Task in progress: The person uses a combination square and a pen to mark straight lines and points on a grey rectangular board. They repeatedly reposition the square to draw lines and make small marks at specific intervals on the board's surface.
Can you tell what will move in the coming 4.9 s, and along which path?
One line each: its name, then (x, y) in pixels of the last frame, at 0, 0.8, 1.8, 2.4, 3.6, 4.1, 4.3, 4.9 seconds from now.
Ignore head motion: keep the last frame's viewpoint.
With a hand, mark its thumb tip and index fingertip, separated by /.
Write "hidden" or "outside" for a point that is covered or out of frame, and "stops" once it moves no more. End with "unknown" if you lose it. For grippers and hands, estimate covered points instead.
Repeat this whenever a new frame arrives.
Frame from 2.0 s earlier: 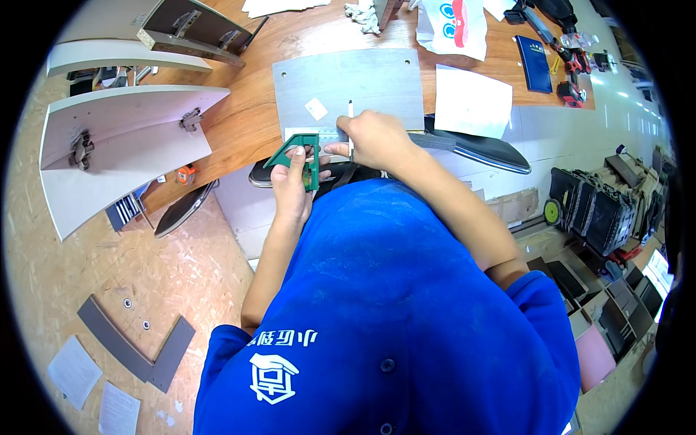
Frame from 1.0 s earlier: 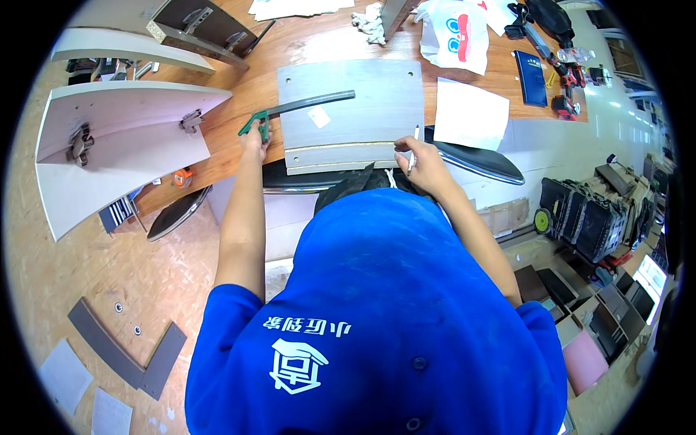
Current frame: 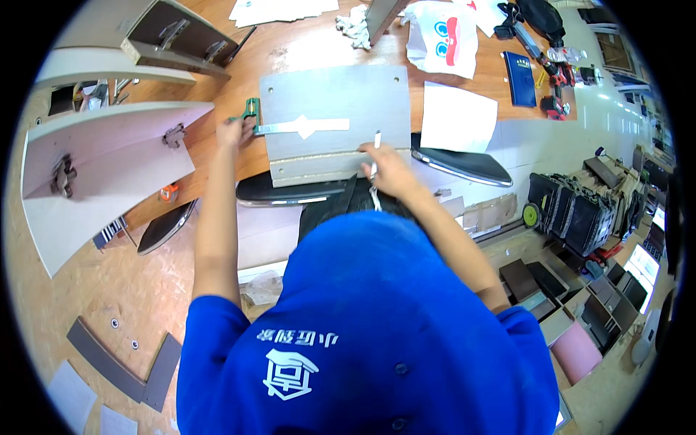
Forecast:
green combination square with steel ruler: (290, 127) (293, 137) (292, 126) (285, 126) (313, 69) (320, 61) stops
white pen: (375, 156) (353, 159) (350, 149) (345, 126) (352, 115) (344, 110) (345, 104) (344, 103)
left hand: (241, 117)/(244, 116) (282, 153)/(277, 138) (256, 115)/(237, 108) (249, 105)/(239, 107) (315, 71)/(311, 70) (323, 63)/(314, 61) (325, 64)/(316, 58) (322, 71)/(312, 61)
right hand: (365, 166)/(362, 151) (347, 163)/(339, 153) (344, 153)/(337, 144) (333, 136)/(335, 124) (336, 123)/(338, 108) (327, 122)/(329, 104) (327, 115)/(330, 97) (324, 115)/(329, 96)

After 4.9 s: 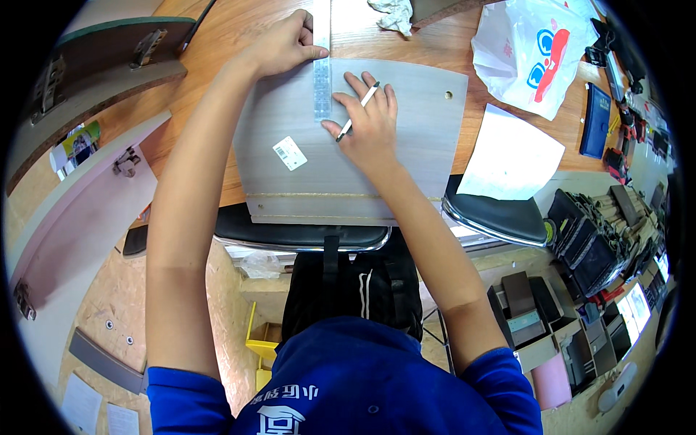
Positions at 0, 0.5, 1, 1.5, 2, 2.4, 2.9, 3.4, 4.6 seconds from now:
white pen: (358, 111) (356, 109) (358, 109) (356, 108) (354, 107) (355, 108) (354, 108) (356, 109) (358, 136)
right hand: (325, 125)/(334, 98) (324, 123)/(333, 98) (325, 123)/(336, 98) (326, 120)/(333, 98) (327, 118)/(334, 98) (327, 118)/(333, 98) (325, 118)/(333, 99) (326, 116)/(334, 97) (341, 120)/(355, 125)

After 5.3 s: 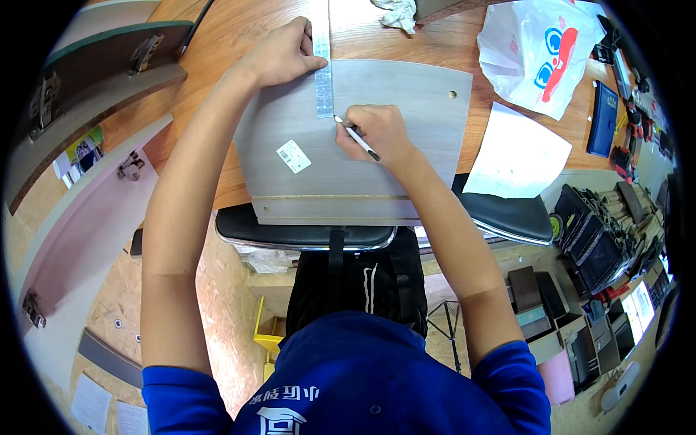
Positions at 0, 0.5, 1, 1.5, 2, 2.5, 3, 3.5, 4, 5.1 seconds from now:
green combination square with steel ruler: (321, 32) (321, 31) (321, 31) (321, 31) (320, 31) (320, 32) (320, 32) (319, 32) (319, 32) (235, 171)
white pen: (358, 139) (358, 139) (359, 139) (357, 139) (357, 140) (357, 140) (355, 139) (354, 140) (354, 140) (370, 172)
left hand: (322, 64)/(310, 41) (324, 63)/(311, 40) (324, 63)/(310, 40) (323, 63)/(310, 41) (323, 63)/(311, 40) (322, 64)/(310, 42) (321, 59)/(312, 40) (320, 59)/(311, 41) (319, 58)/(310, 41) (289, 195)/(272, 173)
right hand: (341, 126)/(359, 131) (342, 126)/(358, 132) (341, 126)/(358, 132) (344, 130)/(358, 132) (341, 126)/(358, 132) (343, 128)/(357, 132) (342, 126)/(359, 133) (342, 125)/(359, 132) (343, 125)/(357, 132) (340, 178)/(337, 152)

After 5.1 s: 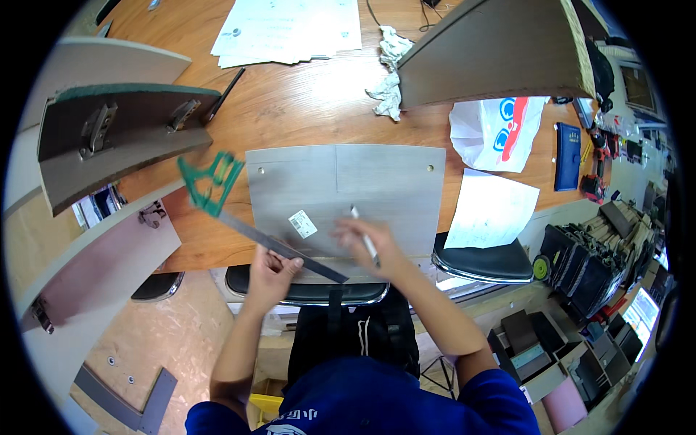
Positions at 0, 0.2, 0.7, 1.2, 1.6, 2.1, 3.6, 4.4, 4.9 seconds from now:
green combination square with steel ruler: (252, 233) (263, 251) (278, 223) (291, 212) (294, 208) (290, 203) (294, 193) stops
white pen: (365, 236) (350, 263) (360, 236) (367, 214) (372, 213) (374, 210) (376, 201) stops
left hand: (298, 256)/(283, 237) (308, 257)/(289, 246) (271, 229)/(263, 222) (255, 217)/(240, 205) (267, 206)/(245, 191) (270, 201)/(242, 183) (272, 190)/(236, 161) (263, 195)/(243, 163) (262, 194)/(243, 162)
right hand: (341, 241)/(338, 220) (332, 272)/(328, 252) (341, 245)/(341, 227) (350, 219)/(349, 205) (353, 215)/(355, 208) (355, 210)/(357, 205) (353, 199)/(360, 194) stops

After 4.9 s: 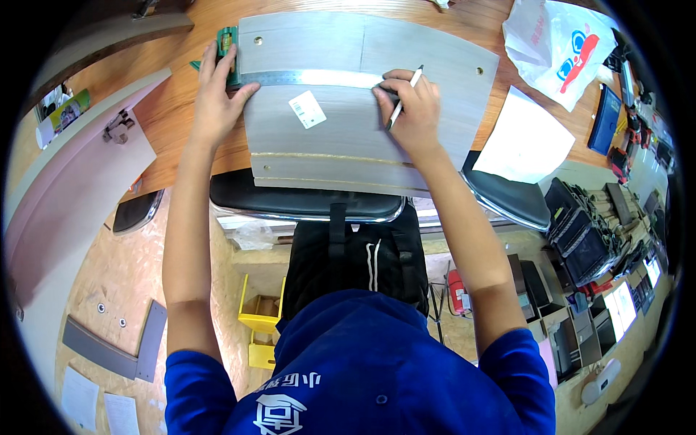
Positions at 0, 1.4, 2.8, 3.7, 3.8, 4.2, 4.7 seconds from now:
left hand: (257, 83)/(234, 46) (350, 126)/(346, 89) (226, 70)/(201, 67) (226, 70)/(227, 75) stops

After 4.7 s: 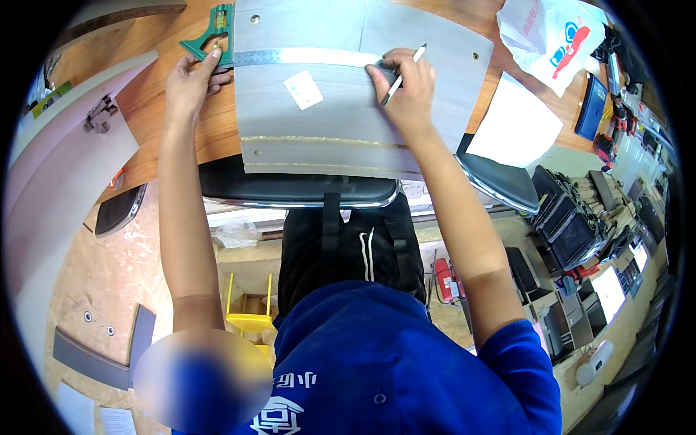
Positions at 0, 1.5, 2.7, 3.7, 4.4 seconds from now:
green combination square with steel ruler: (296, 54) (297, 56) (289, 61) (290, 61) (280, 51)
white pen: (403, 75) (425, 81) (402, 62) (397, 45) (437, 72)
left hand: (218, 50)/(212, 57) (214, 53)/(210, 58) (221, 51)/(211, 57) (221, 52)/(210, 57) outside
right hand: (369, 70)/(386, 65) (400, 77)/(414, 74) (387, 50)/(385, 38) (372, 48)/(374, 45) (423, 58)/(416, 51)

